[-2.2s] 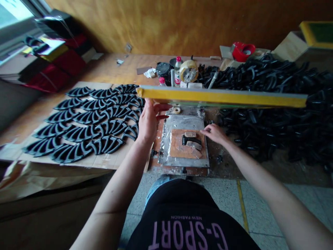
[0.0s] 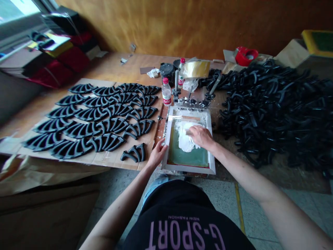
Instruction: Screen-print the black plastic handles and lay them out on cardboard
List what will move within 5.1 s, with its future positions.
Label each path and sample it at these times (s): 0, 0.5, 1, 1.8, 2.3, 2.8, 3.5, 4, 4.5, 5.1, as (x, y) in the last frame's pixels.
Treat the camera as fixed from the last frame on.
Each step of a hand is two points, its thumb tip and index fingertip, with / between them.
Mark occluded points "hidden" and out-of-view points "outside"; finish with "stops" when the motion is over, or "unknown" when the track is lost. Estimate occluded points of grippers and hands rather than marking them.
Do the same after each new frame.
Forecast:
screen-printing frame with yellow edge: (189, 140) (189, 141) (209, 118) (221, 98) (221, 98) (194, 140) (188, 139) (192, 139) (216, 101) (216, 101)
clear plastic squeegee: (190, 133) (190, 147) (198, 101) (198, 101) (198, 101) (198, 101) (192, 141) (196, 114) hidden hidden
black plastic handle: hidden hidden (193, 142) (118, 166) (122, 161) (125, 156) stops
black plastic handle: hidden hidden hidden hidden (189, 142) hidden hidden hidden (189, 139) (113, 169)
left hand: (167, 146)/(165, 140) (167, 145)/(164, 139) (151, 103)/(166, 107) (126, 158)/(132, 163) (142, 131)/(143, 136) (161, 135)/(166, 134) (167, 147)/(165, 142) (160, 135)/(164, 134) (170, 123)/(177, 126) (118, 165)/(128, 169)
right hand: (190, 135)/(189, 134) (191, 148)/(188, 147) (219, 117)/(218, 119) (217, 129)/(213, 128) (196, 143)/(189, 139) unknown

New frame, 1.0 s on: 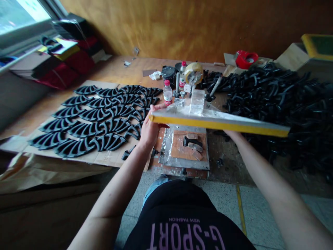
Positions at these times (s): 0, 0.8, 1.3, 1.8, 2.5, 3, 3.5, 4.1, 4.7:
screen-printing frame with yellow edge: (208, 119) (221, 100) (221, 100) (194, 141) (189, 141) (192, 140) (216, 103) stops
clear plastic squeegee: (197, 102) (197, 102) (197, 102) (197, 102) (191, 141) (196, 115) hidden hidden hidden
black plastic handle: (192, 142) (119, 166) (123, 160) (126, 156) stops
black plastic handle: hidden hidden (190, 143) hidden hidden hidden (190, 140) (114, 168) (115, 155)
left hand: (152, 104)/(166, 107) (127, 158)/(133, 163) (143, 131)/(144, 137) (162, 135)/(167, 134) (168, 147)/(165, 142) (161, 135)/(165, 134) (170, 123)/(177, 126) (119, 164)/(128, 169) (120, 152)/(123, 162)
right hand: (219, 118)/(218, 121) (217, 130)/(213, 129) (196, 144)/(189, 140) unknown

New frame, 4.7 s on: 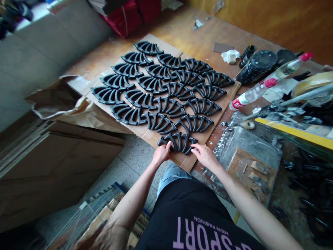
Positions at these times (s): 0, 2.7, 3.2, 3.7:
flat cardboard sheet: (164, 95) (144, 95) (136, 129) (127, 164)
left hand: (171, 142)/(170, 153) (76, 63)/(79, 71) unknown

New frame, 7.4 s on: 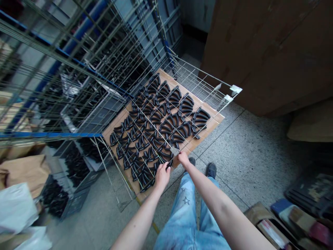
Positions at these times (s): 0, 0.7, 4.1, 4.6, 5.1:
wire drying rack shelf: (156, 132) (162, 130) (189, 109) stops
right hand: (177, 157)/(174, 156) (179, 154)/(176, 150) outside unknown

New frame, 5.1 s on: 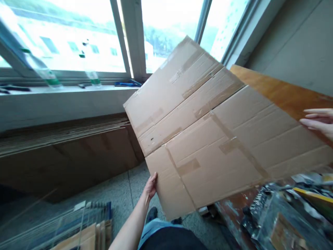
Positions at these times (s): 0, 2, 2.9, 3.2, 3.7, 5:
screen-printing frame with yellow edge: hidden (264, 182) outside outside outside outside
clear plastic squeegee: hidden (300, 189) (300, 189) (300, 189) (300, 189) (310, 215)
taped cardboard sheet: (213, 132) (215, 149) stops
right hand: (298, 120)/(302, 113) outside outside outside/(305, 245) outside outside

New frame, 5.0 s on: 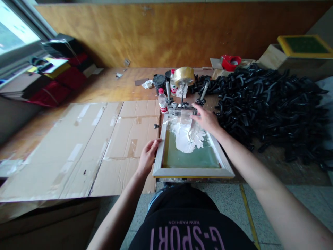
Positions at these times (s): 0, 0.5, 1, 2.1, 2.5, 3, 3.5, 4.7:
screen-printing frame with yellow edge: (190, 146) (196, 108) (196, 108) (188, 147) (185, 146) (185, 147) (204, 108) (202, 104)
clear plastic squeegee: (186, 117) hidden hidden (186, 124) (185, 138) (187, 148) hidden hidden
black plastic handle: hidden (186, 143) (142, 151) (142, 153) (142, 153) (142, 153) hidden hidden
left hand: (158, 141)/(161, 140) (175, 139)/(179, 143) (149, 152)/(145, 155) (161, 152)/(163, 146) (165, 154)/(163, 147) (165, 154)/(162, 147) (144, 112)/(158, 111) (146, 107)/(159, 114)
right hand: (195, 115)/(195, 107) (187, 147)/(188, 147) (223, 148)/(217, 147) (210, 135)/(206, 132) (187, 140)/(185, 140) (188, 149)/(185, 148) (203, 131)/(205, 133) (187, 147)/(182, 146)

